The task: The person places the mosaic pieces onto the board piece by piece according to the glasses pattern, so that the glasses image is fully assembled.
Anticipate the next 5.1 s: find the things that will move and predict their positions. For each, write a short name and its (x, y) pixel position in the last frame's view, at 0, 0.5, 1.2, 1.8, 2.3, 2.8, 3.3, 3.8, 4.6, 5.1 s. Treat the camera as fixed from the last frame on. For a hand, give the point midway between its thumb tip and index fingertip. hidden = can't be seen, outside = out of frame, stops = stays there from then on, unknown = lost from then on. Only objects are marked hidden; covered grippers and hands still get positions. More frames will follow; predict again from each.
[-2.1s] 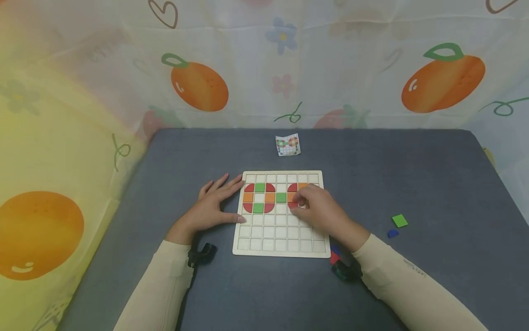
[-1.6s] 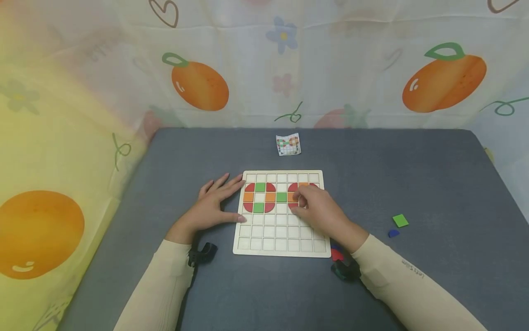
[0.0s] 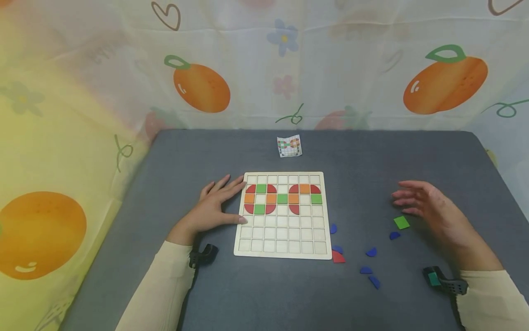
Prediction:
green square tile: (402, 222) (402, 222) (400, 214) (369, 208) (343, 209) (315, 209) (304, 209) stops
right hand: (400, 188) (393, 216) (387, 214) (363, 210) (339, 211) (310, 210) (301, 212) (301, 211) (292, 221) (304, 202)

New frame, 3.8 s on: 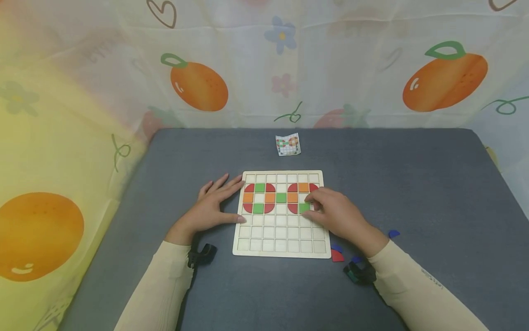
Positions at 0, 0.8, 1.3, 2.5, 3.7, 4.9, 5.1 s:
red quarter-circle tile: (337, 256) (337, 256) (337, 256) (335, 255) (349, 233) (339, 214) (335, 210)
right hand: (300, 210) (291, 221) (303, 201) (326, 253) (336, 241) (337, 212) (334, 208)

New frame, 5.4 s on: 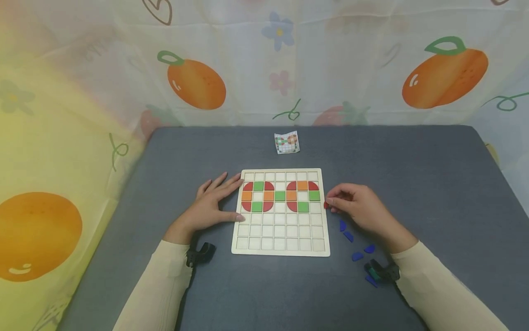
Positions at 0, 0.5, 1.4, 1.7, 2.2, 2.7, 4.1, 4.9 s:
red quarter-circle tile: (326, 205) (332, 199) (331, 194) (319, 201) (315, 206) stops
blue semicircle tile: (342, 225) (342, 225) (342, 225) (342, 225) (342, 225) (342, 225) (342, 219) (347, 213)
right hand: (322, 201) (326, 197) (323, 195) (316, 196) (313, 202) (311, 197) (337, 220) (339, 215)

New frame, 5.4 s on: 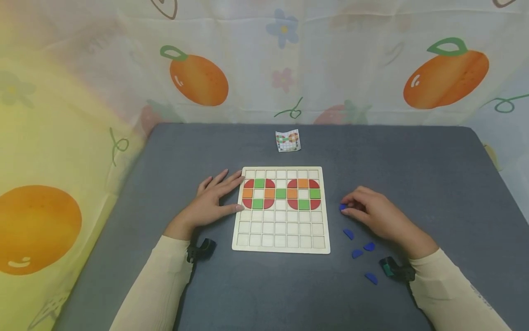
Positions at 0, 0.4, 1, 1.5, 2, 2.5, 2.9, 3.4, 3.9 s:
blue semicircle tile: (343, 207) (322, 204) (270, 216) (249, 214) stops
right hand: (336, 208) (317, 206) (267, 217) (244, 215) (241, 213) (242, 218) (240, 213) (257, 189) (309, 181)

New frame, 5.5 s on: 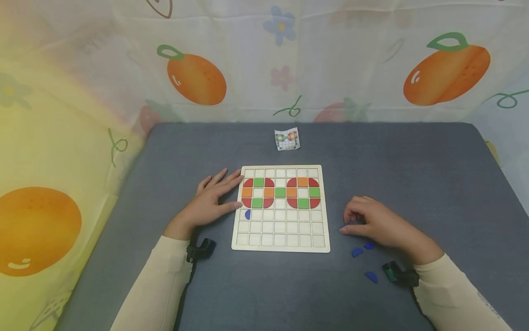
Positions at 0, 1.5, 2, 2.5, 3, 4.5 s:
blue semicircle tile: (345, 228) (346, 221) (340, 214) (309, 220) (267, 228) (246, 227)
blue semicircle tile: (371, 276) (371, 276) (371, 276) (358, 283) hidden hidden
right hand: (338, 227) (339, 223) (333, 215) (304, 221) (263, 229) (239, 229)

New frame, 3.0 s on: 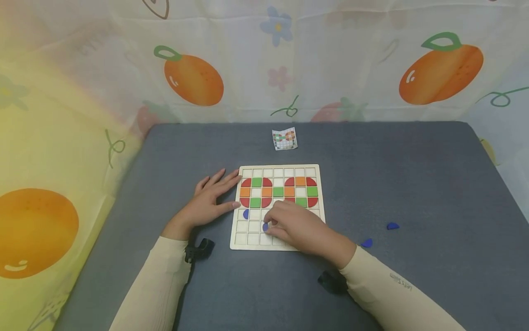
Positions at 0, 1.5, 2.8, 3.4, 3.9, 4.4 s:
blue semicircle tile: (265, 227) (245, 226) stops
right hand: (261, 228) (237, 229) (289, 191) (343, 194) (351, 226) (353, 238)

